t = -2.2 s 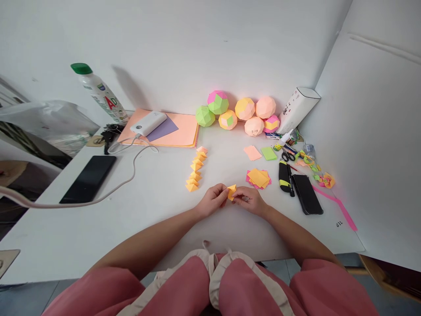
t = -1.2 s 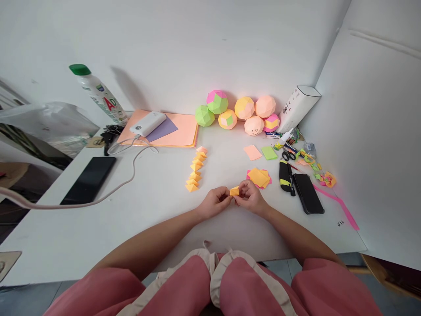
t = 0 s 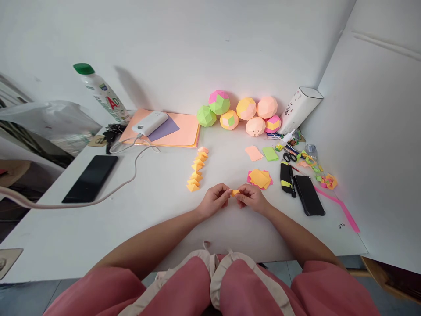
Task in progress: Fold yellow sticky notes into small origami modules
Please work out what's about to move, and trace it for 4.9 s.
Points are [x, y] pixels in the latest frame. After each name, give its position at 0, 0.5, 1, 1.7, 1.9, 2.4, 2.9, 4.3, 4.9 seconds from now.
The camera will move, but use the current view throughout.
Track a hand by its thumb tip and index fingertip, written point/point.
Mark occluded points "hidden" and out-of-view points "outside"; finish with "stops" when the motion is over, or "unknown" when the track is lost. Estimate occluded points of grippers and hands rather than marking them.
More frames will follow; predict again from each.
small folded yellow origami module: [235, 192] [234, 188] [234, 191] [235, 190] [234, 190] [235, 190] [236, 187] [220, 147] [217, 148]
left hand: [231, 191]/[229, 197] [229, 188]/[226, 190] [231, 189]/[228, 192] [230, 189]/[225, 193] [230, 188]/[225, 196] [233, 192]/[227, 199] [238, 206]/[237, 211] unknown
right hand: [237, 195]/[238, 197] [239, 189]/[239, 191] [239, 190]/[239, 193] [239, 190]/[240, 192] [239, 190]/[239, 192] [239, 188]/[239, 191] [242, 185]/[242, 188] [224, 147]/[224, 149] [230, 152]/[226, 148]

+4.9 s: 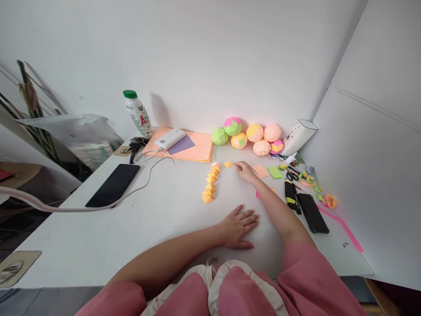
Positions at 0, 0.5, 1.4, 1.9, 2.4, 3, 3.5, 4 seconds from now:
yellow sticky note: [268, 194] [268, 194] [268, 194] [266, 190] [267, 191] [267, 192] [251, 204] [249, 204]
right hand: [238, 169]/[234, 165] [262, 196]/[261, 188] [261, 196]/[264, 201] [260, 196]/[262, 198] [265, 195]/[264, 200] [269, 191]/[267, 193] [250, 203]/[248, 200] [246, 214]/[243, 209]

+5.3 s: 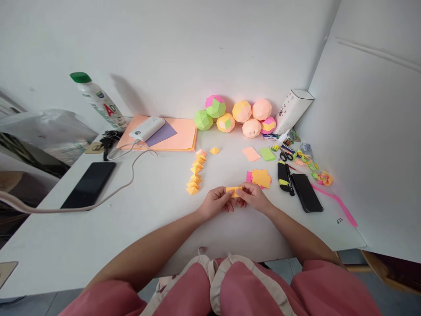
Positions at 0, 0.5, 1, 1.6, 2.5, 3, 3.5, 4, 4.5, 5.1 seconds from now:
left hand: [234, 191]/[231, 199] [233, 191]/[231, 199] [233, 191]/[231, 200] [233, 191]/[230, 200] [237, 195]/[233, 202] [238, 198]/[236, 206] [239, 201]/[236, 209] [237, 197]/[233, 202] [236, 203]/[235, 205] [232, 189]/[231, 193]
right hand: [237, 191]/[237, 193] [237, 191]/[239, 196] [237, 191]/[238, 196] [238, 191]/[239, 196] [237, 193]/[239, 197] [236, 197]/[238, 200] [238, 205]/[237, 202] [238, 197]/[237, 195] [238, 202]/[236, 203] [240, 200]/[240, 201]

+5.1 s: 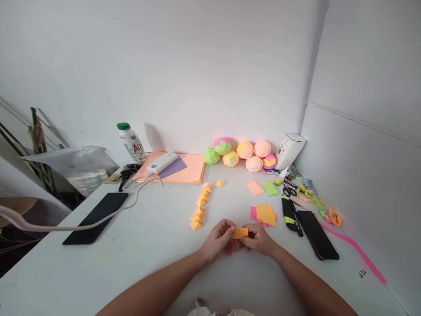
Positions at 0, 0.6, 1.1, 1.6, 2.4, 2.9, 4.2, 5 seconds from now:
yellow sticky note: [240, 233] [242, 233] [240, 234] [239, 237] [235, 227] stops
left hand: [235, 225]/[234, 231] [237, 229]/[238, 236] [240, 236]/[239, 233] [240, 234]/[240, 234] [235, 223]/[234, 235] [238, 230]/[237, 233] stops
right hand: [243, 239]/[243, 241] [243, 236]/[239, 240] [243, 237]/[240, 240] [242, 236]/[239, 237] [239, 233]/[237, 236] [239, 231]/[240, 233] [242, 227]/[244, 218] [239, 230]/[241, 236]

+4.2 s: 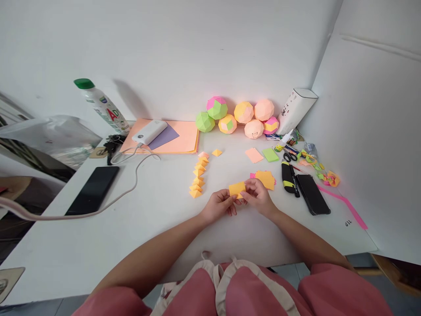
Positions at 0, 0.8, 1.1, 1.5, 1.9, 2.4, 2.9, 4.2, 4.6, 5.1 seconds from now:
yellow sticky note: [237, 190] [237, 191] [236, 193] [238, 197] [238, 196] [237, 195] [244, 187] [241, 199] stops
right hand: [243, 193]/[245, 184] [240, 195]/[241, 200] [240, 198]/[243, 203] [240, 204]/[239, 203] [245, 203]/[246, 202] [240, 201]/[240, 203] [246, 193]/[249, 198] [240, 196]/[246, 200] [240, 198]/[247, 201] [241, 198]/[243, 201]

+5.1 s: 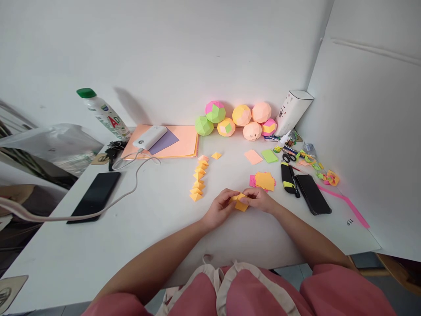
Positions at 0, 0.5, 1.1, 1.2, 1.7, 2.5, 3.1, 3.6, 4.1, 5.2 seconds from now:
left hand: [237, 202]/[241, 195] [238, 202]/[243, 196] [239, 203]/[245, 203] [239, 204]/[245, 204] [238, 204]/[243, 207] [238, 204]/[243, 206] [237, 199]/[238, 197] [237, 200]/[236, 195] [237, 200]/[236, 198] [235, 197]/[233, 202]
right hand: [241, 200]/[244, 203] [242, 198]/[243, 200] [241, 199]/[242, 197] [241, 199]/[242, 198] [241, 200]/[242, 199] [242, 200]/[242, 200] [243, 194]/[243, 197] [241, 199]/[237, 196] [241, 199]/[238, 201] [242, 199]/[240, 202]

